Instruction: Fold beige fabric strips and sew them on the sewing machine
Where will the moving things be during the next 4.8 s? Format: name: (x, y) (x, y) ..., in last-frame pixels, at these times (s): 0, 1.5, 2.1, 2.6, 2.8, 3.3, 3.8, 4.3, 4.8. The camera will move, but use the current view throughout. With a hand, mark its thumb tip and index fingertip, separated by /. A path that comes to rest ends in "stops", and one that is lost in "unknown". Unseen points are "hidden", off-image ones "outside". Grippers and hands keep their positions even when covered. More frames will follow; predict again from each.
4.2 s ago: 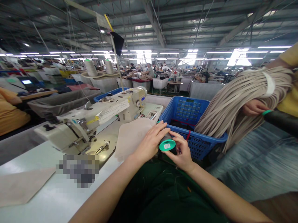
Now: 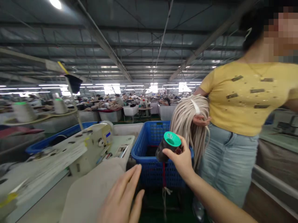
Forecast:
black thread spool with green core: (168, 147) (129, 187) stops
left hand: (139, 193)/(141, 168) (116, 186)/(125, 167) (117, 186)/(126, 166) (117, 186)/(126, 166) (116, 186)/(126, 166) (116, 186)/(126, 167) (116, 186)/(126, 166) (116, 188)/(126, 166) (116, 189)/(127, 166)
right hand: (163, 147)/(171, 137) (128, 209)/(132, 178) stops

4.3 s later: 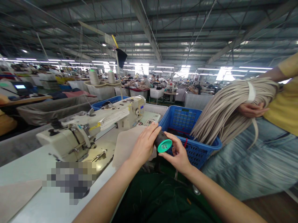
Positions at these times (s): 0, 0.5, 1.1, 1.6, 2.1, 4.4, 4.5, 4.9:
black thread spool with green core: (162, 142) (164, 143) (164, 143) (163, 142) (163, 143) (251, 113) (245, 111) (236, 115)
right hand: (160, 153)/(166, 136) (161, 153)/(167, 136) (161, 154)/(167, 137) (160, 153)/(166, 136) (160, 153)/(166, 136) (259, 126)/(250, 126) (250, 126)/(243, 126) (233, 131)/(235, 126)

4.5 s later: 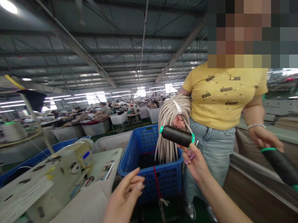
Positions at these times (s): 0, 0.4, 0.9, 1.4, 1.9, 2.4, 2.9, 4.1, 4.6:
black thread spool with green core: (177, 136) (173, 144) (179, 144) (184, 137) (184, 136) (187, 138) (187, 135) (178, 124) hidden
small purple thread snips: (192, 154) (193, 154) (196, 153) (193, 158) (192, 158) (197, 158) (197, 156) (166, 177) (158, 194)
left hand: (142, 184)/(138, 174) (167, 142)/(160, 136) (172, 143)/(168, 138) (160, 142)/(167, 140) (157, 145)/(167, 142) (155, 147)/(166, 145) (156, 149)/(165, 147) (121, 184)/(137, 178) outside
right hand: (189, 145)/(186, 143) (181, 155)/(182, 146) (186, 151)/(184, 152) (190, 142)/(184, 146) (190, 141)/(184, 145) (195, 142)/(187, 145) (194, 141)/(188, 144) (160, 160)/(154, 163) (149, 179)/(156, 188)

